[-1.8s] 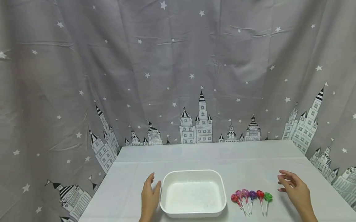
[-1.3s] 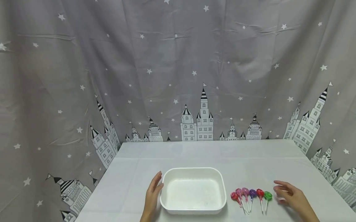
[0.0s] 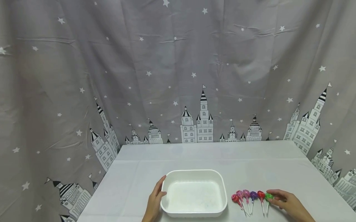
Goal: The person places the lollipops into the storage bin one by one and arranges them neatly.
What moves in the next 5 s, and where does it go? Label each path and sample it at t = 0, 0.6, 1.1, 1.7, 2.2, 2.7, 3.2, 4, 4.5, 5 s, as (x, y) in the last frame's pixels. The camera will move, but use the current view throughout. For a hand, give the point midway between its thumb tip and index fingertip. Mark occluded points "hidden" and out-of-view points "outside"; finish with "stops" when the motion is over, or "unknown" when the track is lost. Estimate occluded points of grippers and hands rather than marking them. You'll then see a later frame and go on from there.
green lollipop: (269, 199) (269, 198) (269, 198) (270, 198) (271, 198) (271, 195) (273, 190) (259, 176) (246, 170) (231, 168)
right hand: (259, 194) (259, 195) (260, 195) (260, 195) (261, 194) (262, 191) (263, 186) (250, 172) (239, 166) (223, 165)

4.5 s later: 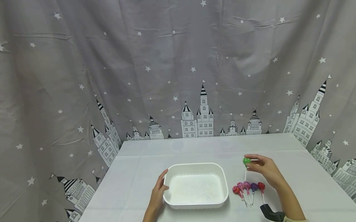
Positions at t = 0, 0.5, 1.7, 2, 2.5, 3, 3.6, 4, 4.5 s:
green lollipop: (246, 163) (231, 161) (195, 169) (186, 170) (177, 178) (174, 181) stops
right hand: (239, 159) (223, 158) (187, 167) (178, 169) (170, 176) (168, 179) stops

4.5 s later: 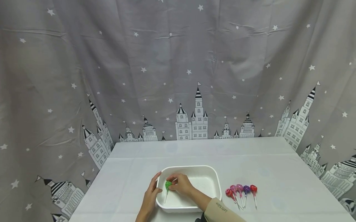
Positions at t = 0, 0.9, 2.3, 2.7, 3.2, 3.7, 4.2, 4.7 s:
right hand: (162, 184) (168, 177) (243, 170) (250, 175) (249, 182) (247, 186) stops

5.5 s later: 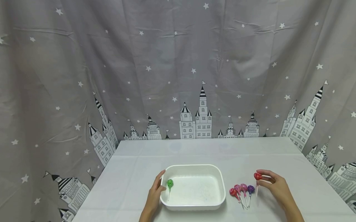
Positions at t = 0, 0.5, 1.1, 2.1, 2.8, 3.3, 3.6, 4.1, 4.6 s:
red lollipop: (258, 177) (243, 166) (213, 163) (180, 172) (177, 181) stops
right hand: (249, 175) (235, 164) (205, 162) (174, 171) (170, 180) (170, 181) (169, 181) (169, 180) (171, 175)

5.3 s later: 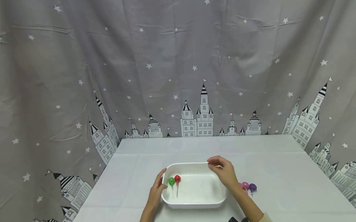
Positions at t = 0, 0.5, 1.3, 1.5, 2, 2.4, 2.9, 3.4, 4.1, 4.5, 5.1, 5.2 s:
purple lollipop: (253, 188) (253, 188) (253, 188) (253, 188) (253, 187) (255, 183) (252, 173) (239, 163) (215, 160) (197, 159) (184, 171) (184, 175)
right hand: (202, 163) (236, 165) (245, 183) (244, 184) (244, 186) (247, 182) (242, 170) (231, 162) (207, 158) (189, 159) (176, 170) (176, 174)

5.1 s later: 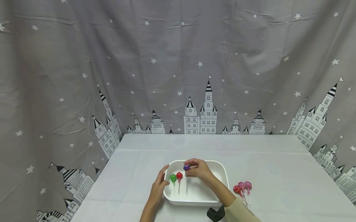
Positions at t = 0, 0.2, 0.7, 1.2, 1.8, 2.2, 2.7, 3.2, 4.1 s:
purple lollipop: (186, 168) (186, 172) (186, 175) (185, 178) stops
right hand: (179, 168) (178, 171) (178, 175) (177, 178) (177, 178) (178, 179) (179, 178) (182, 177) (216, 165)

